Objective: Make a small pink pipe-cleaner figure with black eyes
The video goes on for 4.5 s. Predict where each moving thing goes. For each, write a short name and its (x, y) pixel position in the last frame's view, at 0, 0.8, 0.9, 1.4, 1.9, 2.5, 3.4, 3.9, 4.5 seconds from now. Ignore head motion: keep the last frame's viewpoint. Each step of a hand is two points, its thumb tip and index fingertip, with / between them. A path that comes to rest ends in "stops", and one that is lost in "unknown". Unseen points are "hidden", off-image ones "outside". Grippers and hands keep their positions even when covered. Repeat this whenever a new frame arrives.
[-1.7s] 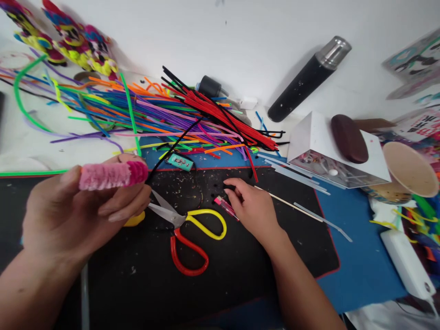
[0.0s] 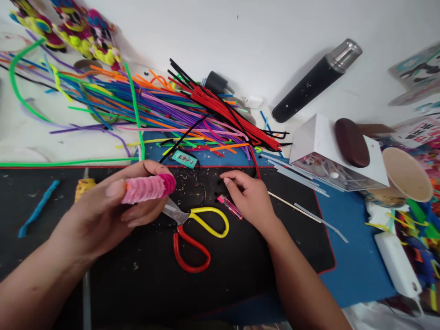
pink coiled pipe-cleaner figure: (148, 188) (153, 190) (154, 190) (156, 191) (159, 192) (157, 195) (158, 201) (161, 203) (162, 204)
left hand: (131, 179)/(173, 185) (137, 183)/(176, 185) (141, 184)/(177, 185) (141, 186)/(177, 185) (143, 188)/(178, 186) (144, 193)/(176, 185) (144, 202)/(176, 186) stops
right hand: (226, 179)/(220, 179) (224, 181)/(216, 180) (224, 181)/(215, 181) (224, 182)/(216, 183) (226, 181)/(218, 182) (226, 189)/(220, 191) (227, 188)/(219, 188) (229, 185)/(221, 183) (229, 185)/(221, 184)

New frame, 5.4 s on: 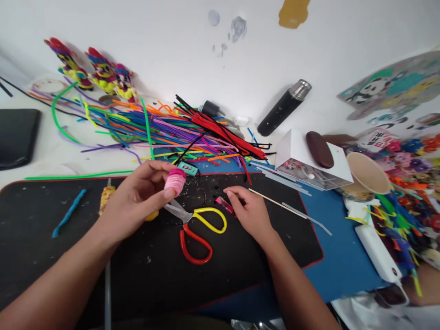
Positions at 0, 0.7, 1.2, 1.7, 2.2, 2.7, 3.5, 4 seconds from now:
pink coiled pipe-cleaner figure: (175, 182) (172, 176) (175, 182) (133, 154) (131, 157) hidden (158, 197) (148, 278)
yellow hot glue gun: (109, 201) (109, 201) (109, 201) (109, 201) (109, 201) (120, 209) (193, 184) (198, 185)
left hand: (178, 188)/(174, 173) (178, 189)/(170, 167) (178, 193)/(173, 171) (141, 166)/(128, 144) (141, 170)/(127, 147) unknown
right hand: (229, 193)/(222, 193) (222, 216)/(215, 214) (212, 227)/(204, 224) (175, 229)/(174, 221) (128, 229)/(135, 209) (129, 226)/(141, 212) (192, 200)/(192, 199) (186, 200)/(188, 205)

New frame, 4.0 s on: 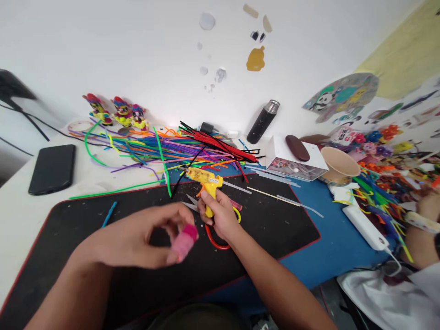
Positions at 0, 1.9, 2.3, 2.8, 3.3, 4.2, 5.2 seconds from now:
pink coiled pipe-cleaner figure: (184, 242) hidden (194, 269) (188, 169) (196, 177) (198, 182) (205, 187)
yellow hot glue gun: (208, 182) (190, 184) (224, 194) (233, 195) (240, 189) (234, 187) (229, 184)
left hand: (182, 253)/(194, 231) (239, 254)/(245, 244) (187, 291)/(203, 258) (192, 169)/(187, 161) (199, 184)/(193, 172) (200, 188)/(200, 171) (207, 197)/(205, 178)
right hand: (202, 191)/(202, 198) (181, 195)/(180, 206) (216, 201)/(214, 211) (227, 202)/(226, 218) (230, 198)/(220, 204) (230, 194)/(221, 202) (221, 185)/(216, 193)

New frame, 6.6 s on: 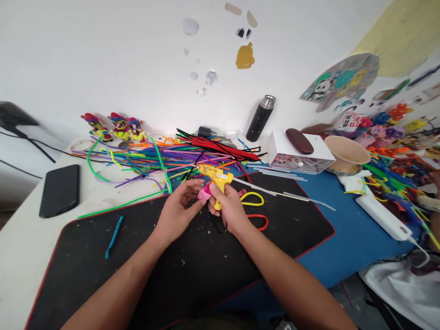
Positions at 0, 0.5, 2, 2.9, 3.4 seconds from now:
pink coiled pipe-cleaner figure: (205, 193) (205, 194) (205, 193) (196, 186) (195, 183)
yellow hot glue gun: (218, 178) (216, 180) (221, 180) (232, 194) (223, 197)
left hand: (207, 199)/(204, 184) (208, 199)/(206, 180) (206, 195)/(205, 183) (201, 190)/(196, 176) (202, 191)/(196, 175)
right hand: (210, 183)/(211, 190) (210, 182)/(212, 192) (216, 182)/(214, 191) (233, 196)/(219, 206) (224, 201)/(207, 209)

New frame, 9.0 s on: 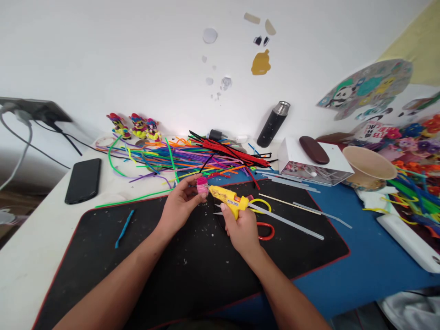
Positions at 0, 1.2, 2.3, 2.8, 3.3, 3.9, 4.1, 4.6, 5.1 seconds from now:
pink coiled pipe-cleaner figure: (202, 187) (202, 187) (202, 187) (202, 187) (203, 187) (180, 173) (179, 173) (181, 180) (189, 183)
yellow hot glue gun: (231, 201) (231, 201) (231, 200) (231, 199) (232, 200) (221, 212) (215, 218) (198, 227) (200, 243)
left hand: (209, 193)/(204, 177) (209, 193)/(203, 177) (210, 193)/(204, 177) (209, 193)/(203, 177) (210, 193)/(204, 177) (188, 178)/(179, 164) (186, 179)/(176, 162) (191, 190)/(181, 165) (198, 193)/(190, 169)
right hand: (222, 203)/(220, 216) (221, 203)/(220, 215) (221, 203)/(220, 215) (222, 203)/(217, 211) (222, 202)/(219, 211) (214, 217)/(218, 230) (207, 221)/(206, 233) (194, 226)/(191, 235) (209, 250)/(206, 261)

